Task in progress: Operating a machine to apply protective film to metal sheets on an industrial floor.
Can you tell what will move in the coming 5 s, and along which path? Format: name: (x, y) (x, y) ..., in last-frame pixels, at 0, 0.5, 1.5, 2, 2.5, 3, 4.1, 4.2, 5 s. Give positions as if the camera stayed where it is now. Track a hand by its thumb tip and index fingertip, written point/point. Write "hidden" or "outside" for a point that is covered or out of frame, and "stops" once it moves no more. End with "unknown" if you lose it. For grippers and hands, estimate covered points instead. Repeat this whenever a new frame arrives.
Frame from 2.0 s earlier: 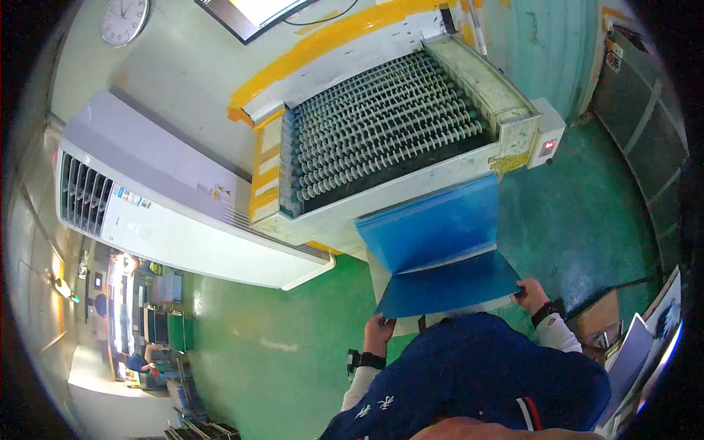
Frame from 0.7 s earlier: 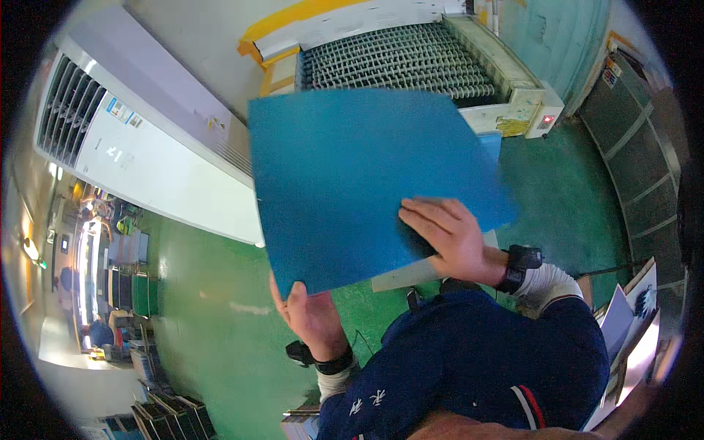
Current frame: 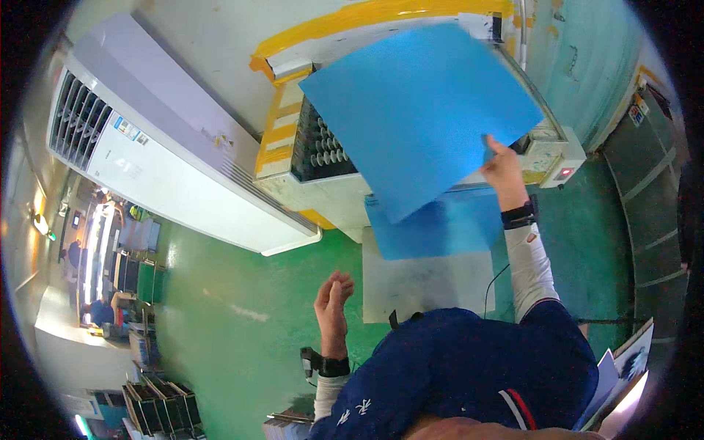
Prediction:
blue metal sheet: (424, 110) (411, 89) (401, 80) (388, 74) stops
blue metal sheet: hidden hidden hidden (428, 225) (428, 225) (430, 226) (419, 161) (421, 160) (408, 122)
left hand: (337, 284)/(338, 273) (340, 327)/(341, 323) (360, 332)/(361, 331) (368, 320)/(371, 318) (369, 324)/(371, 322) (372, 331)/(375, 329) (370, 342)/(373, 341) stops
right hand: (484, 154)/(484, 137) (420, 118)/(424, 114) (398, 109)/(401, 99) (420, 211)/(416, 200) (427, 214)/(422, 206) (425, 213)/(422, 207) (484, 170)/(480, 166) (481, 169)/(475, 168) (447, 153)/(448, 135)

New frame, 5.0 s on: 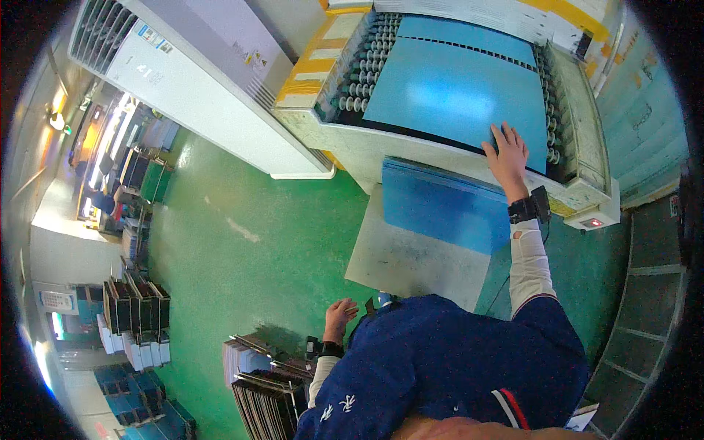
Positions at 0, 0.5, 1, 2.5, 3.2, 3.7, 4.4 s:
blue metal sheet: (460, 97) (456, 95) (436, 96) stops
blue metal sheet: (445, 211) (445, 211) (445, 211) (439, 206) (432, 219) (440, 215) (428, 209)
right hand: (488, 145)/(496, 127) (487, 142)/(494, 122) (457, 168)/(460, 157) (447, 189)/(447, 183) (442, 211)/(444, 201) (449, 196)/(447, 186) (439, 194)/(435, 181)

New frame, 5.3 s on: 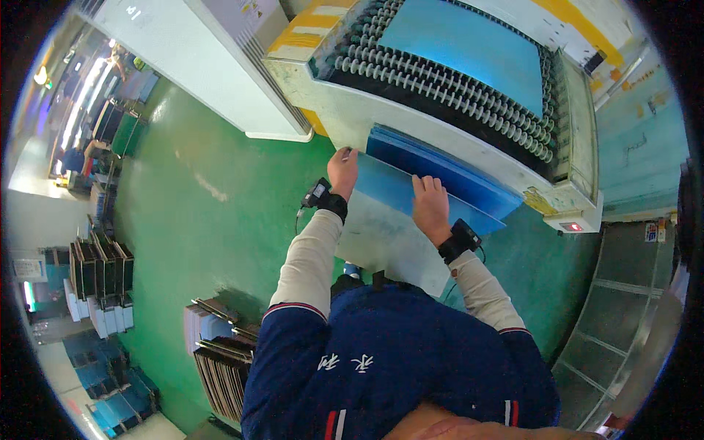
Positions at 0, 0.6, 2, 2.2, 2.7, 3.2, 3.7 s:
blue metal sheet: (412, 196) (413, 190) (412, 202) (407, 202) (469, 186) (446, 115) (447, 114)
blue metal sheet: hidden hidden (428, 185) (428, 185) (383, 175) (390, 181) (398, 188)
left hand: (359, 151)/(349, 149) (359, 148)/(355, 150) (357, 156)/(357, 149) (353, 146)/(359, 150) (353, 142)/(357, 149) (349, 153)/(350, 147) (349, 174)/(349, 170)
right hand: (419, 198)/(419, 178) (422, 190)/(420, 173) (410, 199)/(411, 192) (409, 213)/(410, 212) (539, 269)/(541, 268) (491, 205)/(492, 200) (465, 174)/(463, 176)

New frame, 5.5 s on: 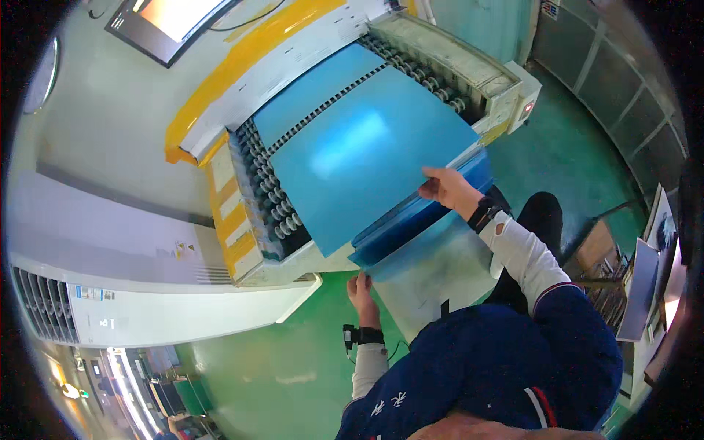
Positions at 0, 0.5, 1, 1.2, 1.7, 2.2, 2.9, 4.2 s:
blue metal sheet: (368, 154) (363, 141) stops
blue metal sheet: (424, 236) (438, 245) stops
left hand: (363, 273)/(362, 275) (356, 276)/(356, 277) (361, 287)/(359, 287) (364, 292)/(361, 290) (367, 286)/(368, 285) (367, 282)/(372, 284) stops
right hand: (426, 169)/(425, 172) (434, 241)/(436, 235) (438, 249)/(440, 246) (440, 252)/(441, 251) (444, 249)/(447, 247) (445, 247)/(446, 245) stops

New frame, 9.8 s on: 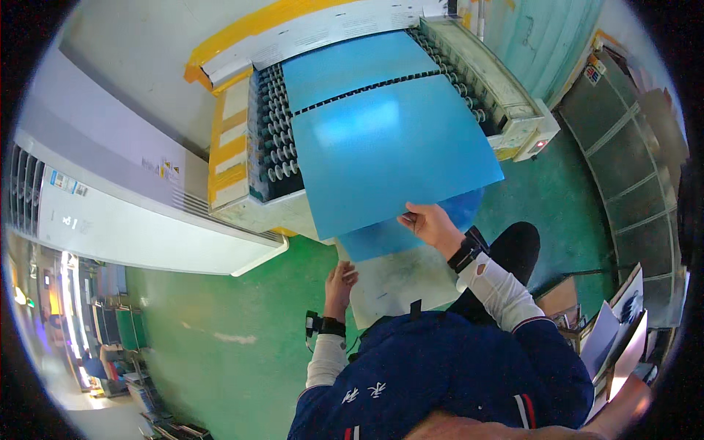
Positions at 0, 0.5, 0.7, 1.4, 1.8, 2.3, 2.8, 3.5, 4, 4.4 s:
blue metal sheet: (391, 152) (390, 144) (390, 142) (389, 140) (373, 132) stops
blue metal sheet: (401, 233) (401, 233) (401, 233) (401, 233) (401, 233) (409, 217) (408, 224) (405, 245) (393, 250) (390, 255)
left hand: (339, 267)/(347, 269) (326, 224)/(333, 229) (327, 224)/(332, 227) (345, 230)/(331, 222) (340, 233)/(329, 227) (339, 231)/(329, 227) (335, 234)/(329, 236) (345, 255)/(343, 256) (340, 258)/(340, 262) (340, 253)/(341, 256)
right hand: (411, 204)/(412, 204) (402, 195)/(399, 193) (402, 193)/(397, 193) (413, 206)/(408, 205) (428, 206)/(430, 195) (428, 207)/(425, 192) (424, 211)/(423, 198) (429, 236)/(431, 234) (418, 243)/(422, 238) (417, 242)/(421, 235)

